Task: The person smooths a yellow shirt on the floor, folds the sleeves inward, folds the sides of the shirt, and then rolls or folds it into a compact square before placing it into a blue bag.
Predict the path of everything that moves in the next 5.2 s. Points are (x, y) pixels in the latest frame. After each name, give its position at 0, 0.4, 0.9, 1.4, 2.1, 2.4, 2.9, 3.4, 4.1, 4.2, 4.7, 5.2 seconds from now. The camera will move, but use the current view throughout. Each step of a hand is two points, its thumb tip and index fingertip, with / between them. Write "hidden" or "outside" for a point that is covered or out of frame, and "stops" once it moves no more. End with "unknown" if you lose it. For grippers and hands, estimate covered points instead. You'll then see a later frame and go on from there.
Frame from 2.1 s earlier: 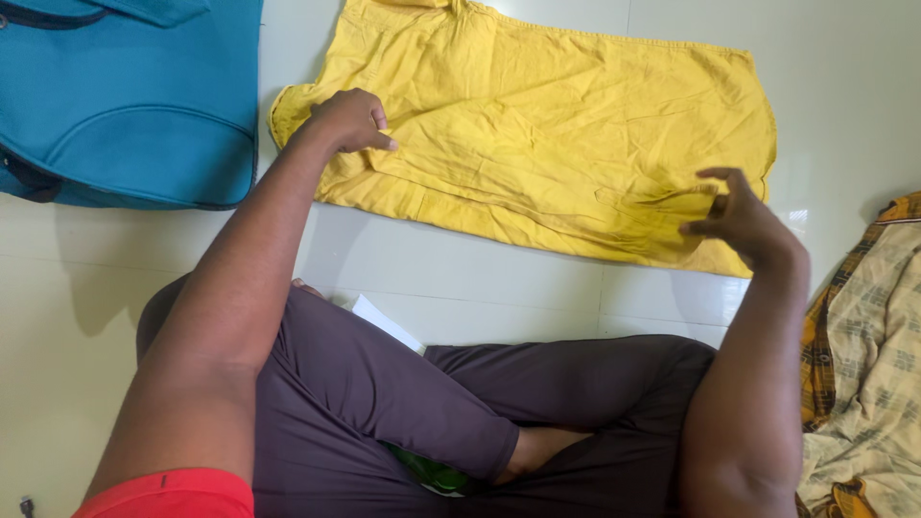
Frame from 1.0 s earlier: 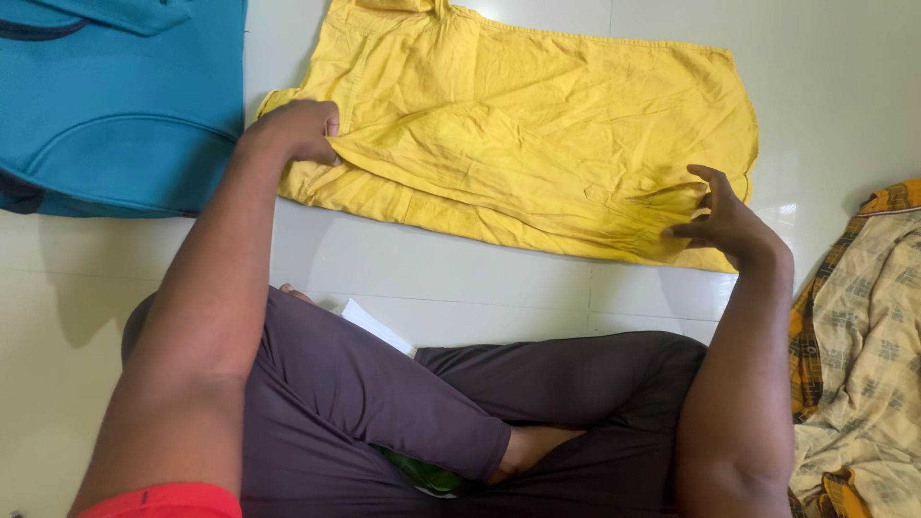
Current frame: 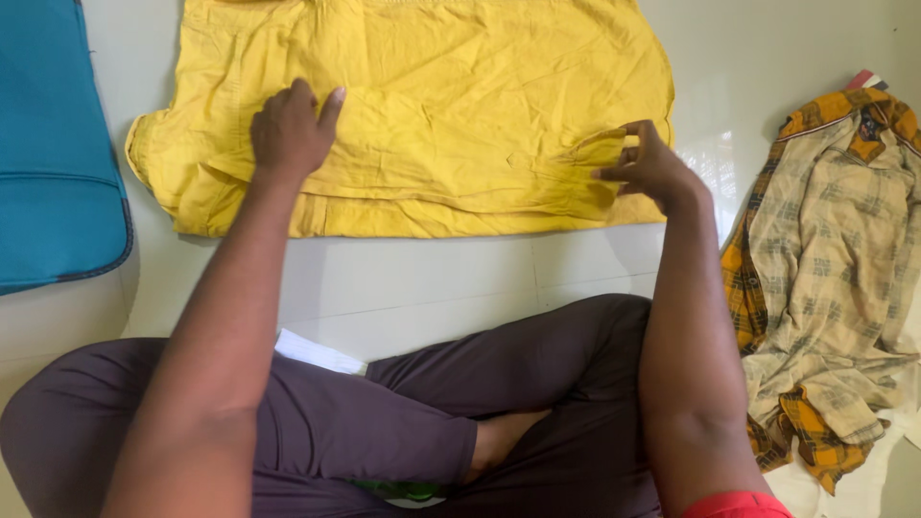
yellow shirt: (417, 115) (413, 116) (428, 118) (422, 106) (429, 122) (430, 124) (423, 138) (427, 139) (402, 124) (405, 123) (391, 125) (396, 120)
left hand: (340, 96)/(309, 107) (326, 124)/(296, 129) (388, 200)/(388, 173) (368, 198)/(375, 194) (423, 171)/(400, 118) (354, 143)/(305, 96) (334, 163)/(297, 117) (315, 152)/(265, 114) (285, 168)/(244, 122) stops
right hand: (596, 171)/(620, 137) (599, 197)/(612, 137) (596, 190)/(609, 138) (604, 183)/(608, 128) (457, 205)/(457, 148) (460, 201)/(461, 145) (477, 181)/(483, 131) (486, 174)/(497, 126) (581, 140)/(602, 101) (597, 136)/(615, 101) (593, 162)/(613, 157) (592, 155)/(609, 134)

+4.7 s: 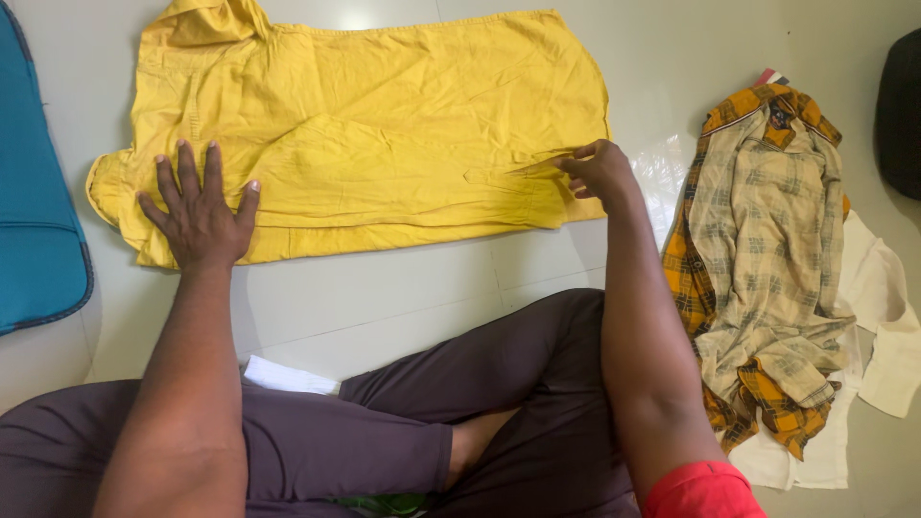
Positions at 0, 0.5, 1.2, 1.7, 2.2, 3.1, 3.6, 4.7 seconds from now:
yellow shirt: (363, 138) (367, 133) (380, 148) (377, 137) (392, 146) (391, 149) (395, 168) (376, 171)
left hand: (258, 187)/(214, 146) (255, 183)/(213, 143) (308, 167)/(262, 122) (334, 191)/(305, 142) (308, 211)/(279, 158) (316, 212)/(289, 157) (314, 220)/(286, 166) (176, 66)/(119, 19)
right hand: (560, 164)/(578, 158) (558, 157)/(572, 137) (473, 180)/(489, 136) (485, 186)/(503, 143) (505, 193)/(520, 149) (542, 90)/(558, 59) (486, 149)/(499, 107) (600, 49)/(613, 55)

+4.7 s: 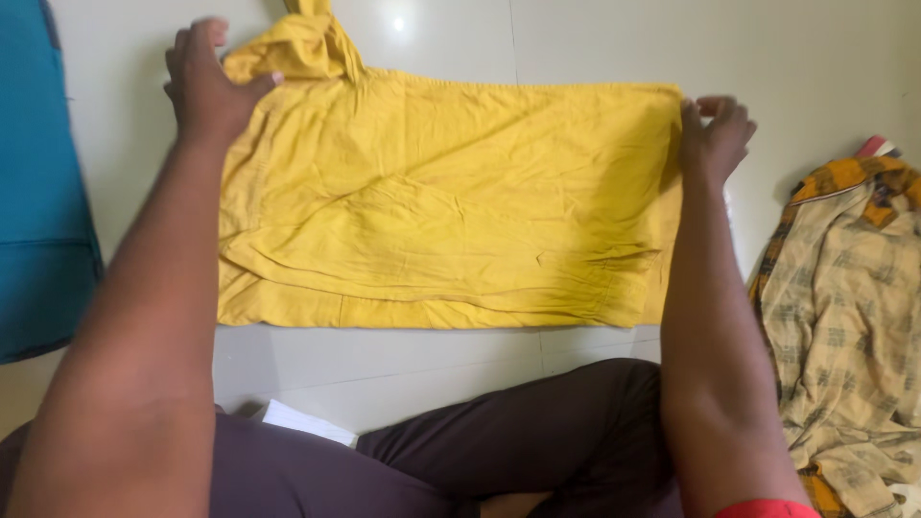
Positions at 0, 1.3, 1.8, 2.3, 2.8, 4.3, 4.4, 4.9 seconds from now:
yellow shirt: (446, 201) (458, 224) (479, 237) (465, 229) (463, 235) (479, 235) (484, 232) (475, 226)
left hand: (270, 83)/(226, 34) (261, 135)/(269, 133) (265, 189)/(274, 180) (273, 189)/(262, 173) (265, 227)/(252, 211) (287, 168)/(282, 147) (289, 175)/(286, 150) (280, 188)/(263, 168)
right hand: (685, 105)/(696, 112) (678, 180)/(679, 177) (703, 242)/(696, 226) (717, 225)/(726, 218) (690, 250)/(691, 238) (599, 206)/(622, 169) (600, 204)/(624, 167) (489, 236)/(489, 183)

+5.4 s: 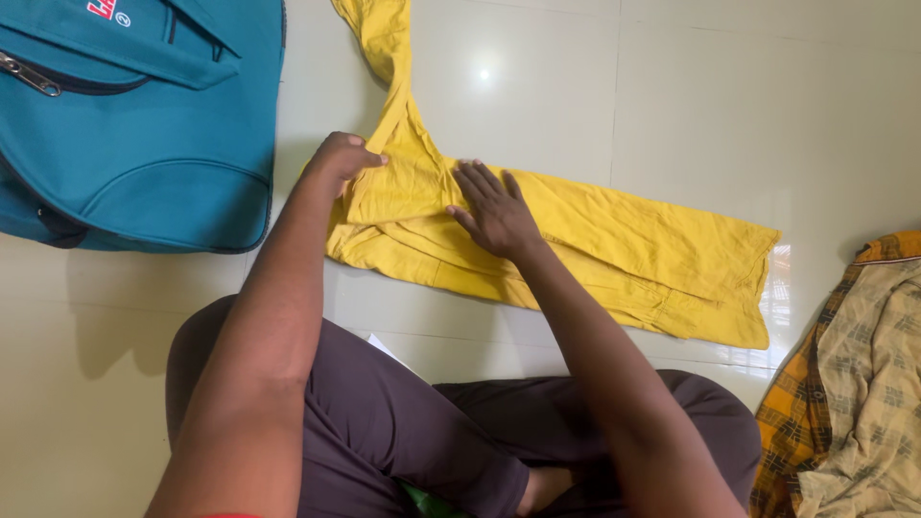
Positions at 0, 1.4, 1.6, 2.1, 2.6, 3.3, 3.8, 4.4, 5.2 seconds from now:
yellow shirt: (544, 242) (525, 229) (537, 237) (550, 239) (544, 228) (553, 238) (552, 241) (547, 241) (553, 233)
left hand: (384, 162)/(369, 159) (386, 159)/(382, 154) (390, 163)/(388, 157) (402, 152)/(368, 118) (404, 62)/(380, 18) (444, 210)/(455, 195) (405, 159)/(415, 134) (399, 177)/(409, 138) (388, 168)/(410, 165)
right hand: (456, 210)/(462, 170) (673, 224)/(701, 192) (671, 232)/(699, 199) (616, 239)/(637, 220) (562, 222)/(580, 181) (531, 256)/(543, 221) (590, 200)/(593, 190) (594, 218)/(596, 198) (573, 310)/(553, 292)

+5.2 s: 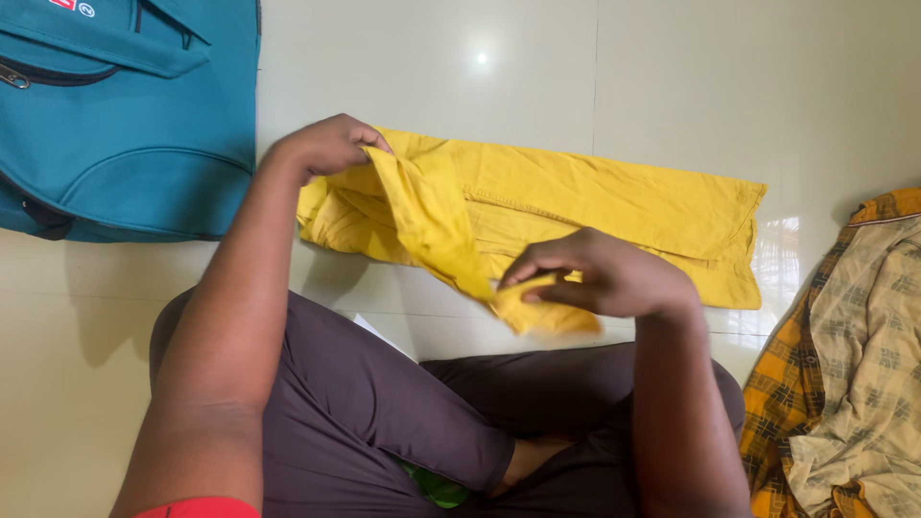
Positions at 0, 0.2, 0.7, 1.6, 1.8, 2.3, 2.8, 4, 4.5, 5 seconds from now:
yellow shirt: (525, 216) (522, 215) (517, 213) (513, 212) (515, 217) (498, 213) (526, 218) (517, 214) stops
left hand: (362, 162)/(384, 157) (359, 180)/(388, 172) (356, 169)/(369, 160) (453, 247)/(459, 223) (438, 230)/(444, 225) (398, 236)/(405, 229) (348, 178)/(352, 161) (411, 241)/(404, 230) (432, 246)/(435, 239) (426, 248)/(426, 244)
right hand: (540, 290)/(519, 273) (622, 205)/(619, 164) (623, 191)/(641, 171) (646, 170)/(652, 188) (657, 163)/(660, 184) (626, 201)/(639, 205) (653, 177)/(654, 183) (644, 188)/(659, 190) (652, 179)/(665, 184) (650, 184)/(665, 187)

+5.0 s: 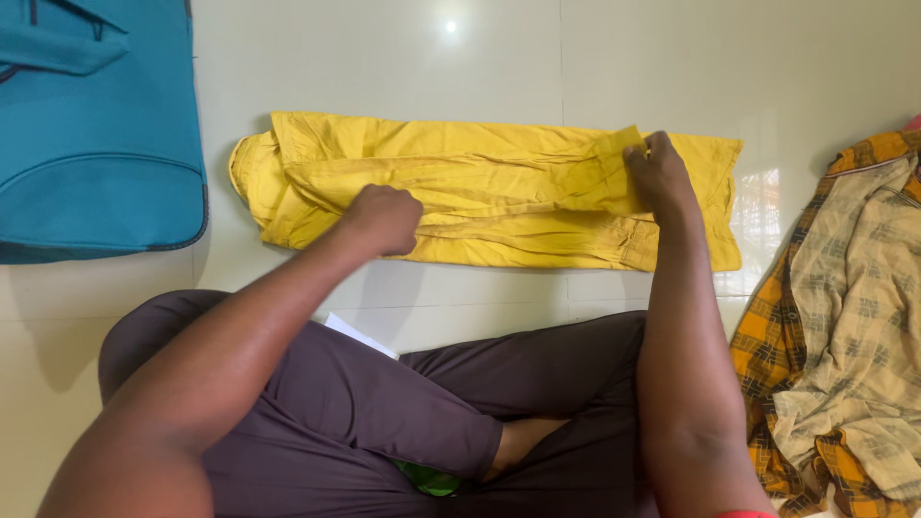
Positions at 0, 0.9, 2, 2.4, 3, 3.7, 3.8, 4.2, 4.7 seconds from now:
left hand: (400, 233)/(399, 229) (322, 169)/(322, 153) (301, 162)/(296, 150) (301, 165)/(302, 186) (286, 156)/(290, 155) (443, 184)/(418, 130) (412, 162)/(381, 114) (378, 135)/(342, 98) (317, 114)/(306, 97)
right hand: (628, 150)/(643, 152) (510, 196)/(511, 145) (414, 248)/(397, 228) (414, 245)/(395, 229) (415, 260)/(398, 253) (523, 171)/(534, 131) (526, 171)/(539, 131) (536, 170)/(560, 130) (539, 163)/(573, 125)

